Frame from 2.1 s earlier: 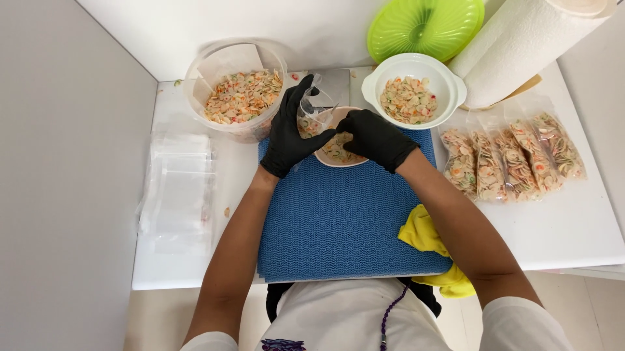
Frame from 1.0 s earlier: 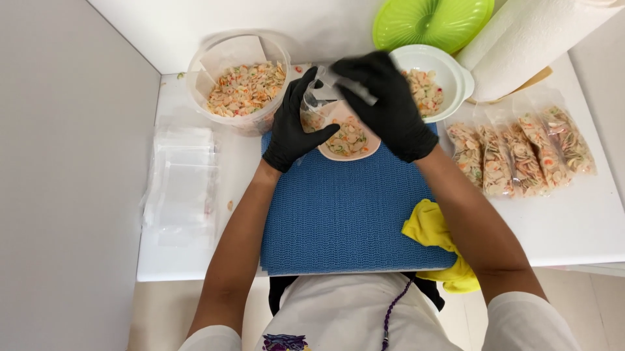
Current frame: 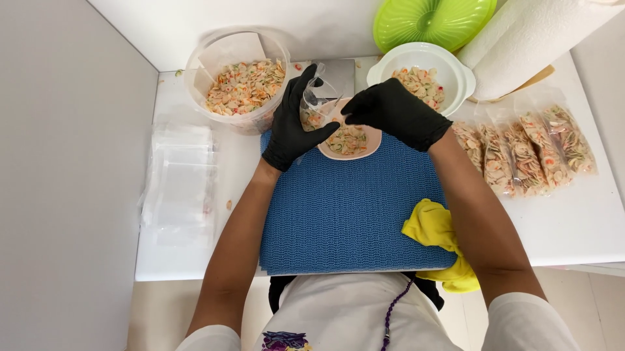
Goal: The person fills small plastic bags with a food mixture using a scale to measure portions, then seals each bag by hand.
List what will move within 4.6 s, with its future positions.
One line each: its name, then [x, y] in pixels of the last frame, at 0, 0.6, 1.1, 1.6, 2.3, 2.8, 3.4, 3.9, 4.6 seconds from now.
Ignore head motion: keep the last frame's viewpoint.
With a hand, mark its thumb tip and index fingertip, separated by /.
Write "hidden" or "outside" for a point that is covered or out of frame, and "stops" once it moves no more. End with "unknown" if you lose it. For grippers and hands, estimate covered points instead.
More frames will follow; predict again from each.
right hand: [347, 121]/[349, 111] [333, 92]/[335, 84] [342, 140]/[340, 126] [339, 129]/[340, 126] [359, 106]/[352, 99] [339, 134]/[343, 126] [366, 79]/[347, 63] [340, 138]/[341, 129] [358, 77]/[354, 63]

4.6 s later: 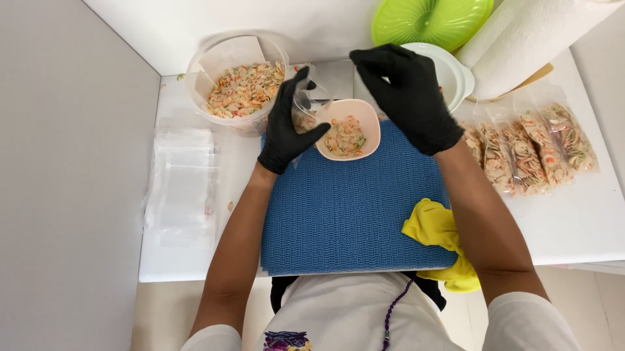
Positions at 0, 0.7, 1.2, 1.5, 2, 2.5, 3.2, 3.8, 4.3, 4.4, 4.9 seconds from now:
right hand: [354, 78]/[350, 64] [335, 146]/[332, 134] [341, 136]/[342, 132] [339, 131]/[343, 127] [339, 81]/[337, 68] [349, 138]/[344, 134] [345, 87]/[340, 82] [347, 138]/[348, 132] [331, 90]/[332, 80] [328, 93]/[325, 84] [339, 148]/[338, 130]

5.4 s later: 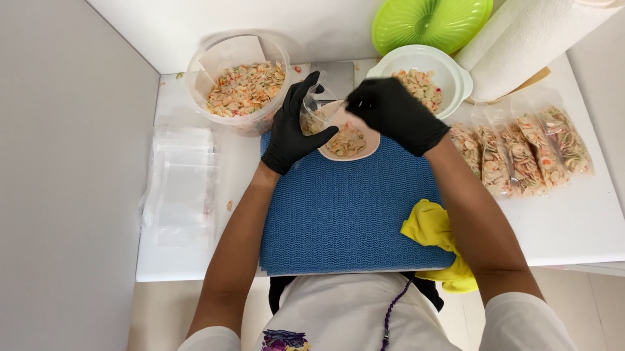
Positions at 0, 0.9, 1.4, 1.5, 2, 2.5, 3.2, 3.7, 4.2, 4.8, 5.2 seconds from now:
right hand: [345, 109]/[350, 109] [331, 139]/[336, 127] [353, 91]/[352, 85] [350, 83]/[348, 75] [351, 83]/[344, 66] [336, 131]/[336, 118] [357, 91]/[354, 85] [334, 137]/[340, 129] [342, 91]/[337, 80] [341, 152]/[335, 129] [347, 138]/[345, 133]

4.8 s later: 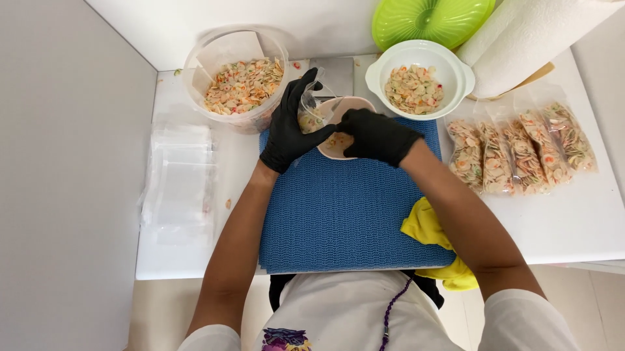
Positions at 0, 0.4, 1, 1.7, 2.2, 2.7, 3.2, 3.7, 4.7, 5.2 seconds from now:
right hand: [341, 150]/[335, 127] [347, 135]/[345, 130] [327, 93]/[324, 77] [344, 139]/[345, 125] [333, 86]/[334, 76] [356, 145]/[344, 134] [331, 125]/[323, 115] [330, 137]/[336, 131] [369, 76]/[374, 71] [364, 128]/[380, 103]

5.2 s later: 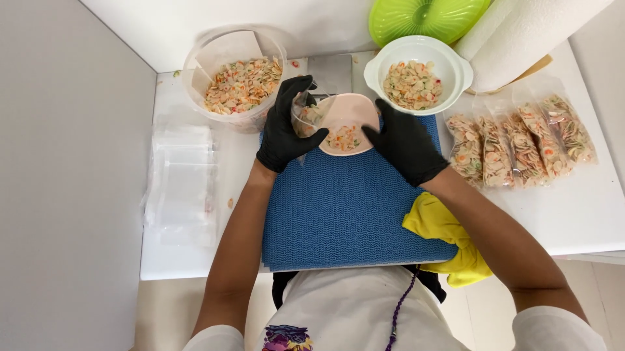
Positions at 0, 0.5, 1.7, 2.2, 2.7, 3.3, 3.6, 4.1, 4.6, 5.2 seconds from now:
clear zip bag of food mixture: [309, 114] [306, 116] [297, 110] [299, 112] [325, 97] [327, 98] [326, 99] [266, 66] [268, 63] [263, 57]
small pink bowl: [347, 125] [347, 129] [348, 126] [358, 128] [349, 13] [327, 22] [337, 18] [334, 50] [326, 61] [329, 59]
left hand: [335, 125]/[303, 77] [327, 127]/[309, 87] [309, 112]/[268, 63] [325, 128]/[280, 69] [346, 104]/[316, 54] [339, 96]/[321, 58] [333, 95]/[318, 61] [272, 75]/[233, 33] [291, 90]/[248, 27] [278, 70]/[231, 22]
right hand: [360, 124]/[376, 98] [304, 88]/[296, 91] [364, 119]/[373, 130] [384, 112]/[385, 120] outside [376, 33]/outside [399, 17]/[404, 25] [366, 55]/[367, 14] [346, 39]/[361, 19] [310, 120]/[308, 102]

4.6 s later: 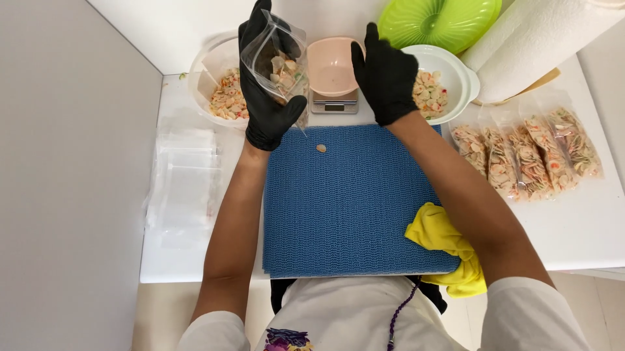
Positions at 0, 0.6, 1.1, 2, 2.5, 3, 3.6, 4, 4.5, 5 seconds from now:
clear zip bag of food mixture: [279, 68] [273, 62] [324, 107] [339, 139] [341, 145] [343, 146] [341, 150] [341, 157] [327, 134] [613, 117]
left hand: [301, 95]/[261, 31] [288, 75]/[243, 26] [356, 119]/[297, 64] [315, 118]/[307, 115] [324, 121]/[318, 115] [328, 125]/[320, 120] [336, 132]/[327, 125] [342, 141]/[338, 132] [297, 124]/[286, 112] [327, 134]/[315, 103]
right hand: [355, 44]/[372, 24] [316, 124]/[315, 105] [367, 90]/[355, 90] [360, 119]/[372, 118] [356, 124]/[368, 116] [359, 123]/[370, 121] [350, 131]/[358, 124] [344, 139]/[349, 129] [339, 160]/[349, 119] [616, 135]/outside

